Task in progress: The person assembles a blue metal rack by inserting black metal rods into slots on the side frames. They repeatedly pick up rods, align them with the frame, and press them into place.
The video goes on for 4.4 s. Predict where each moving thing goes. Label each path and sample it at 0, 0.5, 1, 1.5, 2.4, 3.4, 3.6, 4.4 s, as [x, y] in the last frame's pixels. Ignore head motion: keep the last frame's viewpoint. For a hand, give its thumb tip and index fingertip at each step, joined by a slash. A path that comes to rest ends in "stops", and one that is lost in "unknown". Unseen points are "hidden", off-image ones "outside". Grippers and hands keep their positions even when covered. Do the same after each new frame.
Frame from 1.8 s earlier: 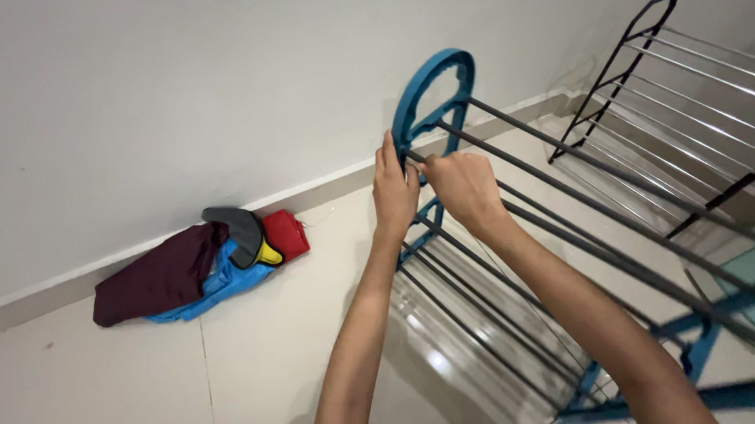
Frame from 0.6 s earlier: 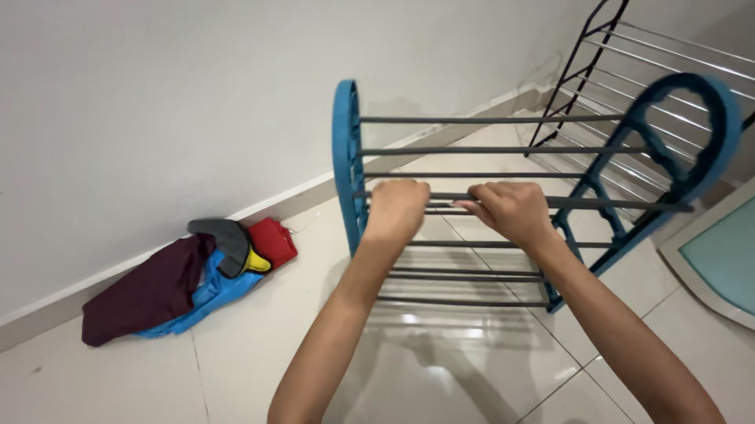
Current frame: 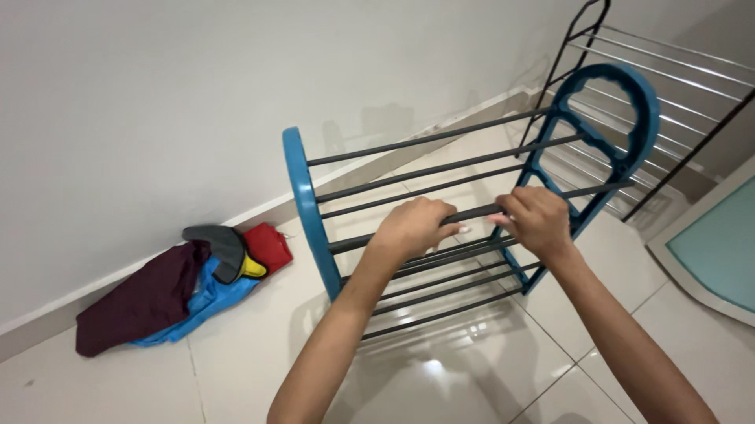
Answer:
blue shoe rack with black rods: [448, 218] [442, 218] [428, 222] [389, 243] [393, 246] [387, 245] stops
black metal rod: [484, 212] [459, 219] [456, 221] [436, 271] [443, 276] [435, 270] stops
left hand: [466, 230]/[447, 231] [566, 208]/[569, 201] [565, 198]/[586, 187] [526, 186]/[530, 173] [532, 166]/[531, 164] [528, 161]/[528, 162] stops
right hand: [483, 218]/[501, 204] [633, 158]/[667, 124] [618, 147]/[650, 88] [551, 146]/[557, 91] [544, 129]/[544, 116] stops

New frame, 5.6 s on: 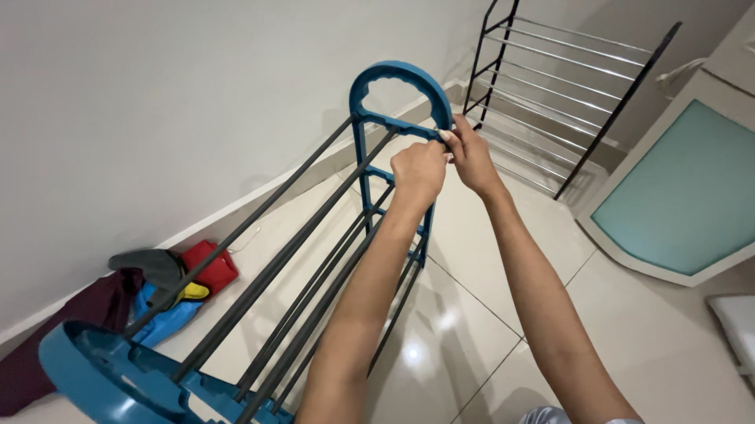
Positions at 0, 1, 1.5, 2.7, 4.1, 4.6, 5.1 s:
blue shoe rack with black rods: [301, 265] [296, 266] [293, 269] [292, 267] [311, 272] [348, 232] [339, 236]
black metal rod: [344, 273] [343, 277] [340, 278] [345, 278] [326, 273] [378, 280] [378, 280]
black metal rod: [301, 238] [301, 238] [301, 238] [301, 238] [301, 238] [301, 238] [309, 207]
left hand: [448, 154]/[439, 161] [430, 164]/[423, 168] [423, 160]/[423, 163] [432, 159]/[434, 164] [452, 198]/[436, 194] [459, 194]/[449, 187] [446, 187]/[455, 175]
right hand: [444, 132]/[443, 119] [446, 130]/[445, 123] [443, 135]/[434, 144] [455, 137]/[439, 151] [475, 166]/[467, 181] [539, 188]/[528, 187] [500, 166]/[510, 148]

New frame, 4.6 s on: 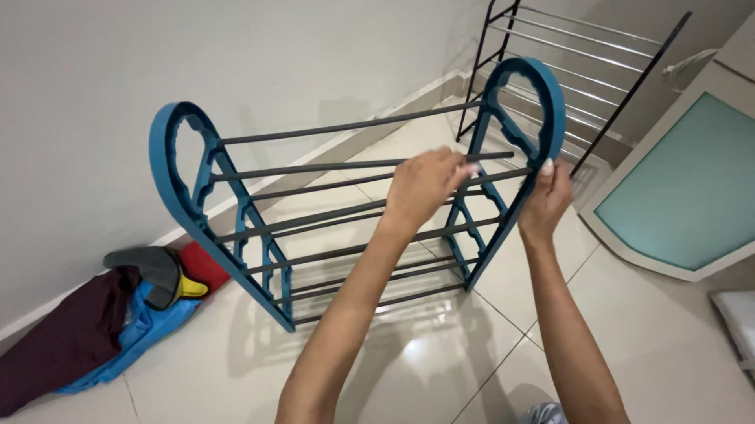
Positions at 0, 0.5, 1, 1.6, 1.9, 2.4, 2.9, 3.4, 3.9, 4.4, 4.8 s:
blue shoe rack with black rods: [360, 212] [349, 218] [345, 232] [330, 242] [329, 243] [331, 248] [326, 245] [322, 243] [323, 243] stops
black metal rod: [366, 165] [339, 176] [353, 182] [334, 212] [335, 209] [335, 216] [335, 215] [324, 217] stops
left hand: [473, 169]/[463, 163] [453, 169]/[462, 157] [453, 141]/[460, 144] [435, 146]/[432, 136] [438, 142]/[437, 117] [434, 144]/[438, 128] [430, 142]/[437, 129] [421, 132]/[426, 134] [420, 137]/[429, 131] [433, 138]/[427, 139] [430, 137]/[425, 141]
right hand: [549, 164]/[535, 165] [511, 144]/[518, 127] [518, 148]/[508, 125] [469, 127]/[492, 81] [473, 95]/[491, 67] [458, 141]/[459, 118] [464, 131]/[466, 113] [461, 129]/[465, 110] [462, 128]/[464, 104] [475, 101]/[480, 87] [465, 116]/[469, 96]

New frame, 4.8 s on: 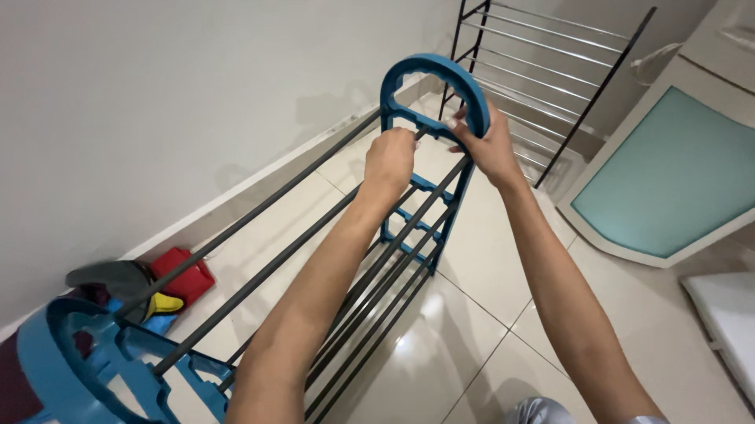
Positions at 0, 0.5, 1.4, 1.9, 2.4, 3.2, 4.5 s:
blue shoe rack with black rods: [313, 259] [314, 257] [326, 230] [334, 220] [328, 223] [312, 244] [304, 243]
black metal rod: [307, 237] [306, 237] [311, 184] [326, 184] stops
left hand: [416, 144]/[411, 149] [417, 145]/[412, 150] [419, 153]/[412, 148] [461, 242]/[472, 233] [435, 236]/[450, 203] [445, 189]/[442, 215] [443, 195]/[440, 215]
right hand: [450, 123]/[454, 102] [452, 123]/[460, 103] [484, 136]/[491, 126] [501, 189]/[506, 175] [477, 203]/[483, 187] [454, 199]/[457, 185] [457, 198]/[460, 187]

